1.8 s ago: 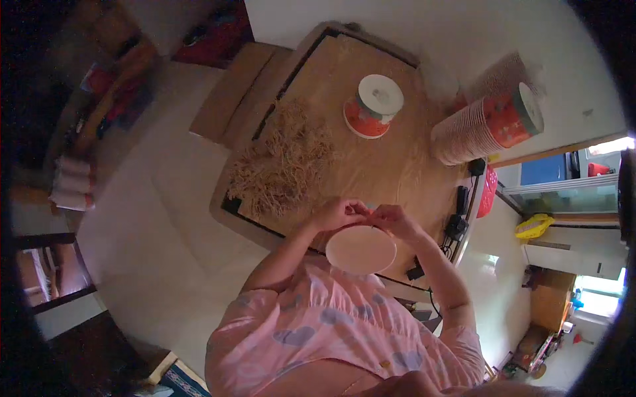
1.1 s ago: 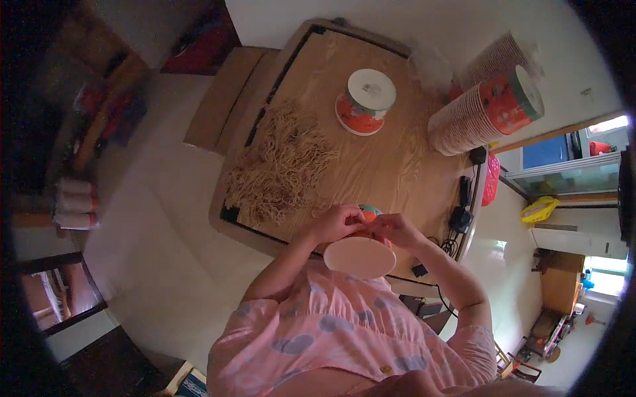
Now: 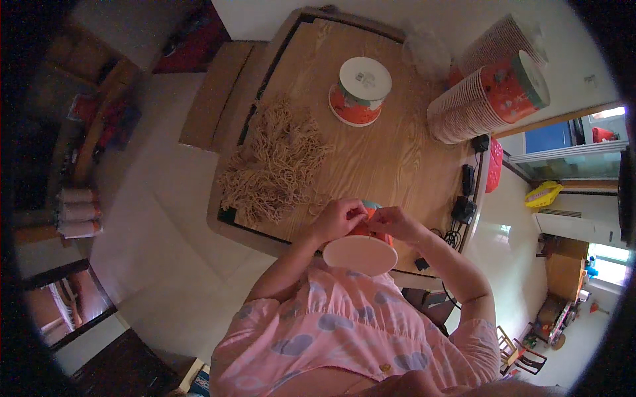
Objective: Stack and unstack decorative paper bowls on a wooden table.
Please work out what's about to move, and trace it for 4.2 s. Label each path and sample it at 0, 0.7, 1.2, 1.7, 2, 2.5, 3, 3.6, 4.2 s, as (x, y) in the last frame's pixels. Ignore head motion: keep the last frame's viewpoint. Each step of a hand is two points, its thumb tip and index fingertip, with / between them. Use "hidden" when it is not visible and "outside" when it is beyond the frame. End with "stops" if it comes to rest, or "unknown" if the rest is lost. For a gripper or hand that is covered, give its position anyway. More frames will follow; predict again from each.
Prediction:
orange and green paper bowl: (362, 243) (362, 245) (363, 243) (363, 242) (364, 244) (365, 245) (387, 223) (378, 199) (386, 195)
piece of tan twine: (369, 222) (367, 222) (368, 222) (369, 220) (368, 222) (372, 222) (386, 204) (381, 201) (387, 204)
left hand: (362, 216)/(362, 215) (361, 221)/(361, 217) (363, 216)/(362, 213) (365, 219)/(368, 212) (363, 224)/(366, 217) (368, 221)/(369, 217) (353, 218)/(350, 214) (345, 199)/(346, 196) (354, 209)/(355, 204)
right hand: (369, 228)/(370, 229) (369, 229)/(371, 230) (372, 231)/(373, 233) (372, 228)/(373, 228) (374, 229)/(373, 227) (376, 235)/(376, 235) (413, 195)/(416, 197) (413, 203)/(414, 205) (418, 205)/(421, 206)

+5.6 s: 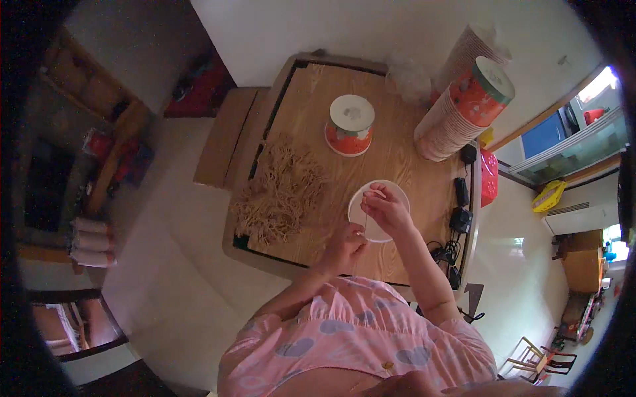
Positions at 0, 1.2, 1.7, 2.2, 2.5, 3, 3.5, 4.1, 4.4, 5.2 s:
orange and green paper bowl: (378, 211) (371, 214) (362, 184) (359, 186) (359, 196) (373, 224) (374, 239) stops
piece of tan twine: (366, 220) (392, 229) hidden hidden hidden (384, 234) (379, 210) (365, 214) (362, 217) (359, 210)
left hand: (362, 246)/(362, 242) (351, 194)/(347, 192) (360, 215)/(362, 212) (360, 210)/(357, 207) (358, 207)/(359, 200) (362, 212)/(362, 205) (374, 212)/(373, 208) (361, 213)/(364, 211) (359, 216)/(358, 215) (353, 207)/(355, 204)
right hand: (373, 197)/(373, 187) (398, 203)/(401, 196) (384, 211)/(388, 197) (379, 216)/(382, 204) (381, 218)/(382, 210) (396, 221)/(399, 209) (401, 199)/(386, 188) (368, 218)/(370, 215) (364, 220)/(366, 220) (365, 217)/(366, 220)

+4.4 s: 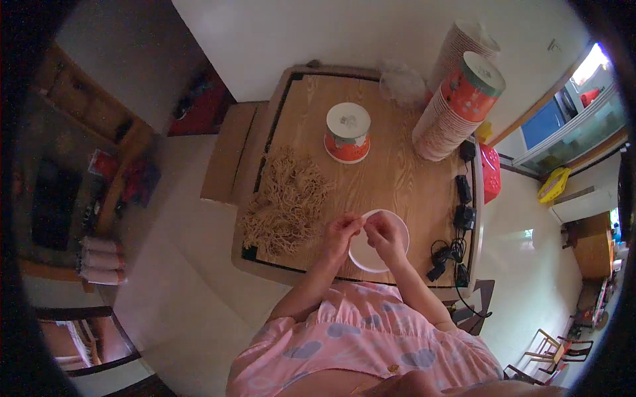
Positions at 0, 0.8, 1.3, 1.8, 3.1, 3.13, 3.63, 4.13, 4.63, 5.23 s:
orange and green paper bowl: (376, 241) (376, 241) (378, 240) (380, 243) (377, 260) stops
piece of tan twine: (364, 222) (361, 216) (362, 221) (360, 222) (367, 229) (368, 229) (377, 224) stops
left hand: (361, 222)/(360, 221) (355, 214)/(357, 211) (353, 221)/(359, 217) (355, 224)/(358, 220) (366, 223)/(367, 225) (366, 223)/(367, 224) (375, 227)/(373, 228) stops
right hand: (366, 225)/(368, 226) (368, 223)/(369, 225) (363, 223)/(363, 226) (362, 224)/(363, 225) (367, 225)/(372, 224) (368, 224)/(372, 224) (374, 207)/(377, 214) (370, 221)/(375, 225) stops

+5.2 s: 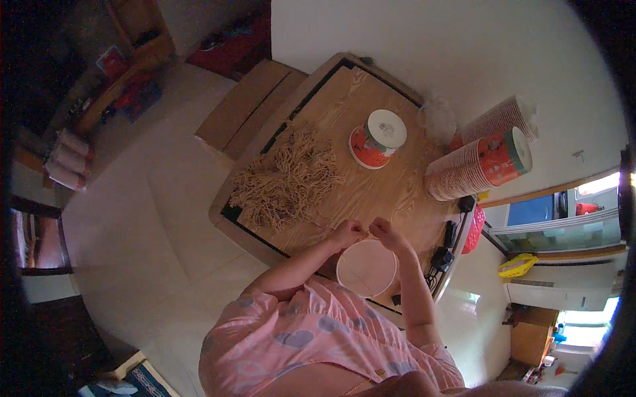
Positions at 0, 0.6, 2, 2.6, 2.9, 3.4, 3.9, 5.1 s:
piece of tan twine: (368, 235) (361, 235) (358, 232) (360, 234) (358, 233) (359, 234) (358, 235) (355, 237)
left hand: (367, 235)/(361, 237) (359, 238)/(358, 233) (354, 227)/(357, 228) (355, 230)/(356, 230) stops
right hand: (369, 228)/(372, 232) (366, 229)/(366, 231) (364, 237)/(364, 232) (367, 234)/(366, 229) (363, 232)/(364, 231) (363, 232)/(364, 231) (362, 232)/(364, 229) (357, 234)/(361, 230)

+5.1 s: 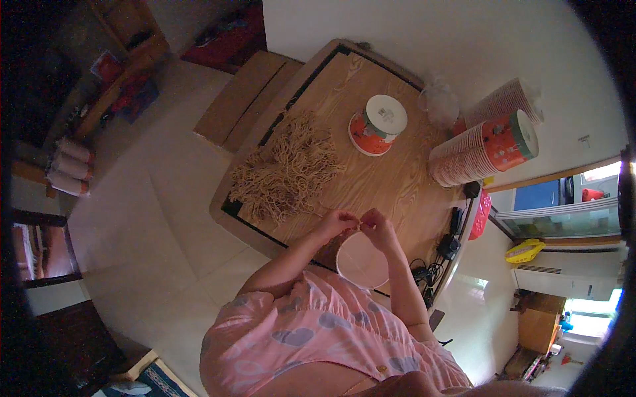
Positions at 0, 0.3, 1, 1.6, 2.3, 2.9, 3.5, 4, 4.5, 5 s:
left hand: (357, 222)/(357, 222) (356, 221)/(354, 216) (356, 221)/(358, 219) (357, 222)/(357, 222) (356, 216)/(357, 218) (360, 221)/(360, 221) (362, 219)/(359, 215) (360, 221)/(358, 216) (364, 221)/(358, 214) (352, 213)/(350, 211)

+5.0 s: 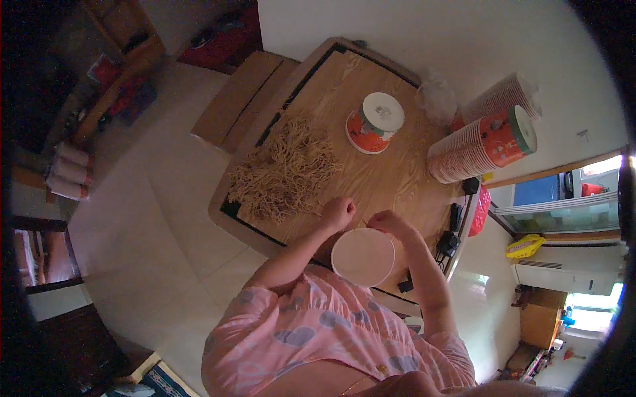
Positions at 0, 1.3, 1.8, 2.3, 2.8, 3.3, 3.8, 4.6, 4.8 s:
piece of tan twine: (363, 224) (368, 233) (367, 236) (369, 239) (368, 241) (371, 242) (368, 244) (364, 253) (358, 255)
left hand: (352, 210)/(350, 209) (368, 229)/(368, 227) (363, 231)/(366, 228) (366, 235)/(366, 230) (369, 240)/(370, 234) (369, 239)/(371, 235) (368, 238)/(368, 234) (369, 236)/(366, 233) (367, 230)/(365, 229)
right hand: (368, 226)/(369, 228) (373, 234)/(372, 238) (372, 240)/(374, 241) (375, 245)/(376, 246) (375, 245)/(376, 247) (377, 250)/(379, 248) (378, 245)/(378, 245) (386, 226)/(385, 217) (385, 229)/(381, 226)

